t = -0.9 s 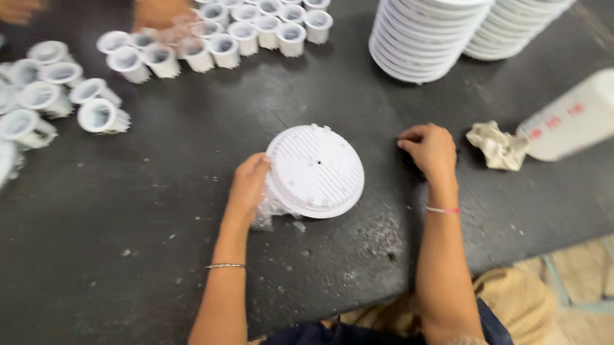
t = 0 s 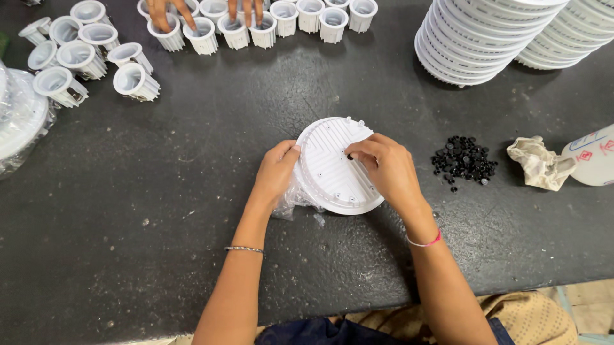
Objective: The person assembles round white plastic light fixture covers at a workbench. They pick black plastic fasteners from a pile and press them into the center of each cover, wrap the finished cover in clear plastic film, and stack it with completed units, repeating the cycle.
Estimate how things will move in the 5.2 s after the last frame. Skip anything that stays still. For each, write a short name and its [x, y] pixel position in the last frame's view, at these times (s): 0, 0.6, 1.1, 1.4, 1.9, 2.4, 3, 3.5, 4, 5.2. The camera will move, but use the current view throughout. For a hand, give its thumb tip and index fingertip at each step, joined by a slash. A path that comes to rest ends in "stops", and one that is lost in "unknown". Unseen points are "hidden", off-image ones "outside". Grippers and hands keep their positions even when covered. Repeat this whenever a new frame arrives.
round white plastic fixture cover: [341, 165] [341, 165] [340, 166] [340, 165] [342, 165] [340, 164] [340, 169] [340, 178] outside outside
left hand: [297, 148]/[305, 147] [297, 147]/[305, 147] [297, 147]/[305, 147] [296, 149]/[304, 148] [297, 148]/[304, 147] [313, 148]/[308, 149] [310, 155]/[305, 149] [296, 167]/[292, 135] [267, 126]/[262, 116] [294, 139]/[297, 129]
right hand: [357, 155]/[350, 147] [354, 159]/[350, 149] [353, 163]/[348, 150] [354, 163]/[349, 149] [361, 164]/[351, 154] [376, 167]/[351, 158] [375, 181]/[347, 165] [395, 184]/[383, 169] outside [310, 206]/[302, 182]

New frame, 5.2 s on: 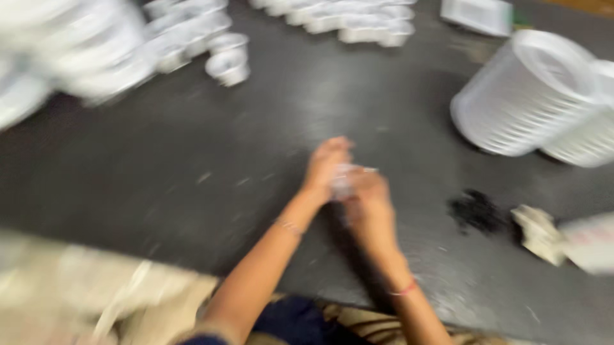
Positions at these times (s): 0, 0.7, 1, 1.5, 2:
small white woven sack: hidden [113, 273] [100, 268] [153, 265] [147, 258]
left hand: [344, 146]/[348, 139] [1, 300]/outside [136, 228]/[127, 226] [187, 234]/[177, 229] [130, 283]/[103, 279]
right hand: [349, 198]/[351, 176] [272, 189]/[269, 183] [270, 191]/[267, 187] [274, 187]/[271, 182] [244, 213]/[239, 208]

